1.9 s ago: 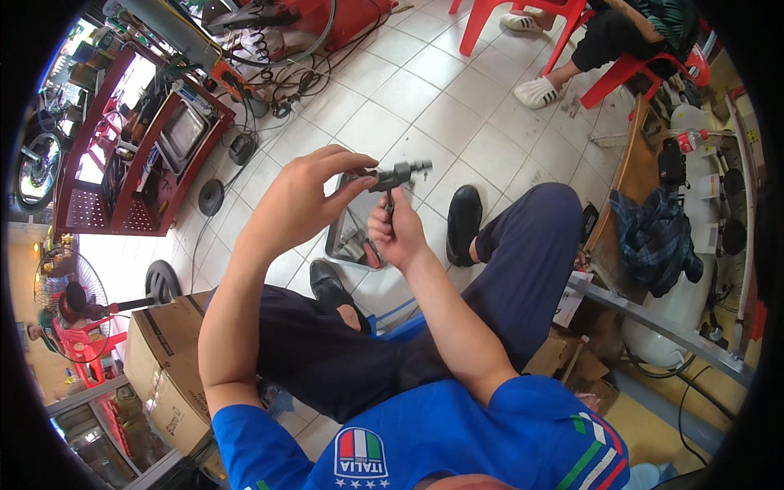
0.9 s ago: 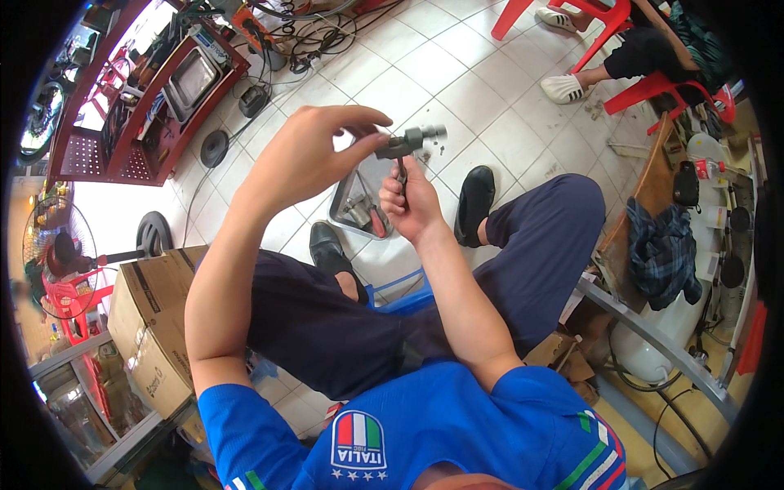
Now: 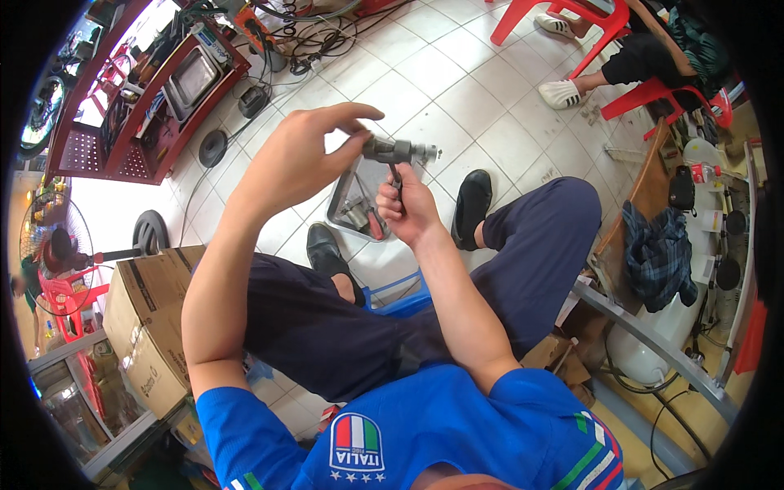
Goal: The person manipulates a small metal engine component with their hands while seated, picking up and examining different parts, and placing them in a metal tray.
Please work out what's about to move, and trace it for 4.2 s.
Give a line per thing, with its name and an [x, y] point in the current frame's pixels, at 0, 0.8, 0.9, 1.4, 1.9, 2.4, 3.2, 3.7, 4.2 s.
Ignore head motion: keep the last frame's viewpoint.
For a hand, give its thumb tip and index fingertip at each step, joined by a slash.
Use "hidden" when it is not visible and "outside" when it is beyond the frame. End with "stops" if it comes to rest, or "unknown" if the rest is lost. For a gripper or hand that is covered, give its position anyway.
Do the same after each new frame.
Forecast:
grey metal engine component: [397, 151] [382, 165] [388, 152] [372, 151] [378, 151] [365, 164] [368, 163] [363, 179] [366, 166]
left hand: [367, 141]/[378, 118] [367, 141]/[376, 126] [356, 145]/[372, 127] [384, 152]/[397, 120] [365, 158]/[393, 124] [373, 159]/[383, 136] [352, 159]/[385, 130] [353, 176]/[389, 143] [346, 169]/[379, 141]

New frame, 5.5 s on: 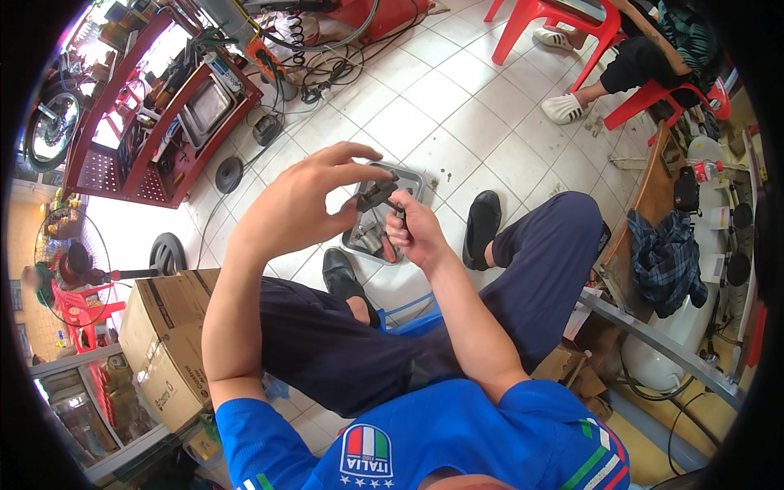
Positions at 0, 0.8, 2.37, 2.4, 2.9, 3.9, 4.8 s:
grey metal engine component: [376, 194] [375, 189] [362, 196] [362, 202] [382, 218] [354, 136] [312, 188]
black metal rod tool: [398, 211] [398, 211] [435, 199] [433, 204] [432, 234] [404, 154] [376, 175]
left hand: [349, 202]/[387, 181] [366, 196]/[385, 174] [367, 209]/[361, 197] [369, 213]/[362, 199] [387, 224]/[373, 215] [350, 132]/[348, 118] [304, 180]/[297, 165]
right hand: [393, 193]/[394, 204] [392, 194]/[394, 206] [438, 193]/[434, 197] [436, 197]/[433, 201] [433, 224]/[431, 231] [416, 141]/[411, 152] [395, 171]/[385, 177]

